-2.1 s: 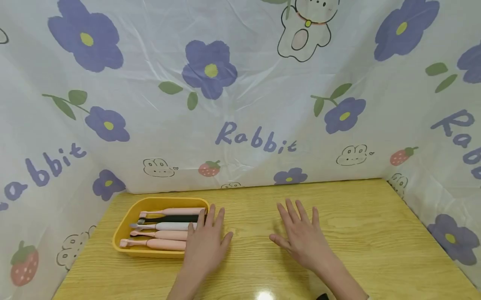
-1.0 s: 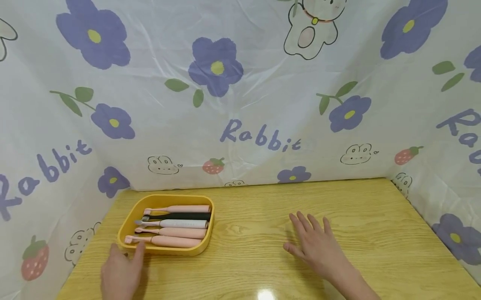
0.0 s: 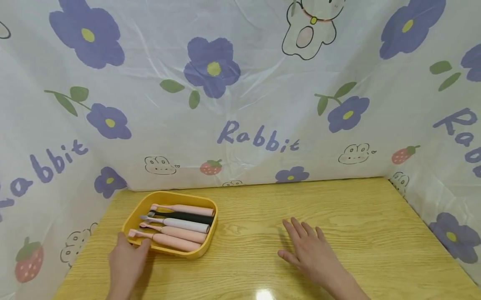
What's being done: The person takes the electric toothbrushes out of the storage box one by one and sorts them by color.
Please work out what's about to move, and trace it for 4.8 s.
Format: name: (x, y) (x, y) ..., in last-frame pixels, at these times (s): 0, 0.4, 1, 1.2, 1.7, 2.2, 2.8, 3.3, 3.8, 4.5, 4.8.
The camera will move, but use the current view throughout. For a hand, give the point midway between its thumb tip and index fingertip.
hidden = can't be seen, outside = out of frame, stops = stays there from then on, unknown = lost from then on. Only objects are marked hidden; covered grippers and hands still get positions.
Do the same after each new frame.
yellow storage box: (171, 224) (186, 228) (214, 237) (224, 242) (245, 254) (253, 261) stops
pink electric toothbrush: (186, 209) (204, 214) (231, 225) (241, 233) (264, 255) (271, 264) (272, 266) (277, 287) (277, 288) (270, 267) (270, 263)
white electric toothbrush: (179, 223) (194, 228) (219, 238) (229, 244) (245, 261) (250, 266) stops
black electric toothbrush: (184, 217) (200, 220) (227, 233) (236, 239) (255, 260) (261, 267) (262, 268) stops
pink electric toothbrush with gold ring: (177, 232) (189, 236) (213, 246) (220, 251) (236, 265) (241, 270) stops
left hand: (128, 234) (144, 228) (171, 224) (181, 224) (206, 227) (214, 233) (218, 230) (229, 217) (227, 219) unknown
right hand: (274, 233) (273, 235) (269, 240) (269, 243) (265, 241) (272, 249) (275, 251) (250, 233) (248, 229) (248, 224) (251, 233)

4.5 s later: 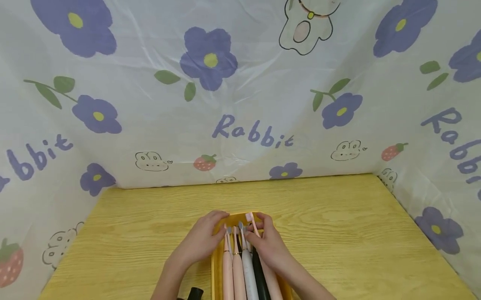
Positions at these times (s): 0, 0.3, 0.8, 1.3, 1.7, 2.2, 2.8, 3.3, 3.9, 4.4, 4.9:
pink electric toothbrush: (266, 262) (267, 258) (268, 260) (283, 238) (297, 212) (304, 196) (305, 186) (302, 188) stops
right hand: (244, 221) (247, 230) (255, 259) (269, 229) (285, 205) (293, 189) (295, 181) (292, 183) (303, 178) (250, 218) (237, 230)

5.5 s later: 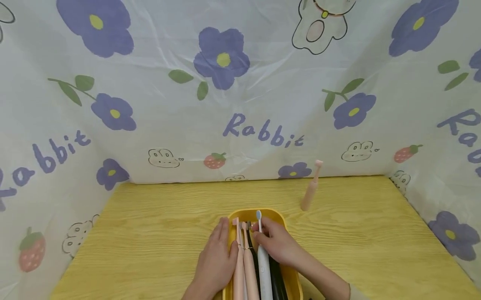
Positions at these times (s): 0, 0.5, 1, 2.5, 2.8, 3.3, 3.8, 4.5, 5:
white electric toothbrush: (263, 259) (256, 261) (285, 242) (362, 189) (358, 187) stops
black electric toothbrush: (275, 272) (275, 272) (275, 272) (275, 272) (275, 272) (275, 272) (275, 272) (275, 272) (269, 263)
right hand: (245, 231) (243, 260) (271, 232) (351, 183) (347, 182) (345, 182) (360, 172) (280, 197) (256, 228)

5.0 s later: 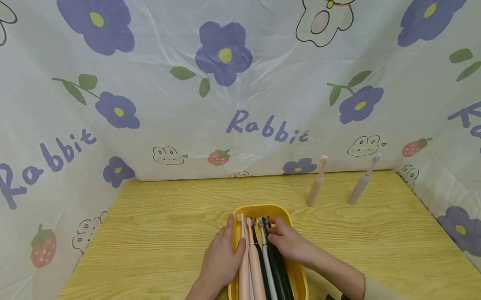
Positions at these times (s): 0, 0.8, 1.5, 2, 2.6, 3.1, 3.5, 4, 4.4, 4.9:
black electric toothbrush: (274, 260) (271, 258) (273, 257) (279, 257) (305, 235) (343, 211) (367, 202) (399, 196) (414, 202) (424, 208)
right hand: (260, 225) (252, 233) (259, 252) (267, 257) (291, 230) (327, 207) (352, 197) (381, 192) (397, 200) (408, 206)

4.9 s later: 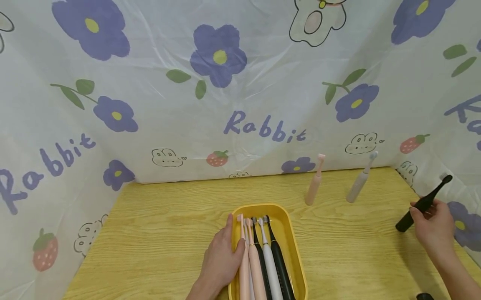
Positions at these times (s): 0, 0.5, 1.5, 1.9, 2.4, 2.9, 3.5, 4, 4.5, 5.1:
pink electric toothbrush with gold ring: (254, 261) (254, 261) (254, 261) (254, 261) (255, 261) (253, 259) (264, 256) (266, 254) (288, 230) (318, 202)
right hand: (406, 203) (403, 208) (336, 196) (265, 227) (250, 230) (247, 223) (247, 245) (252, 248) (274, 219) (305, 197)

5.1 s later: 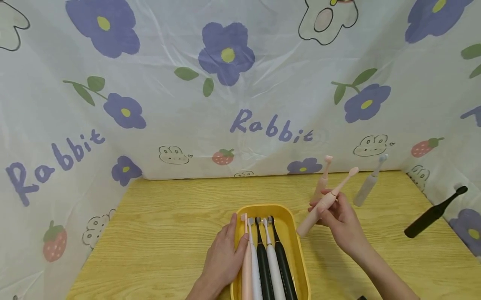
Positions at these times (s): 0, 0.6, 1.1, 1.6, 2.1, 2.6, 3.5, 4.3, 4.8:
pink electric toothbrush with gold ring: (325, 204) (339, 197) (335, 191) (330, 189) stops
right hand: (311, 198) (324, 193) (321, 187) (320, 185) (323, 185) (282, 202) (261, 218) (255, 221) (258, 224)

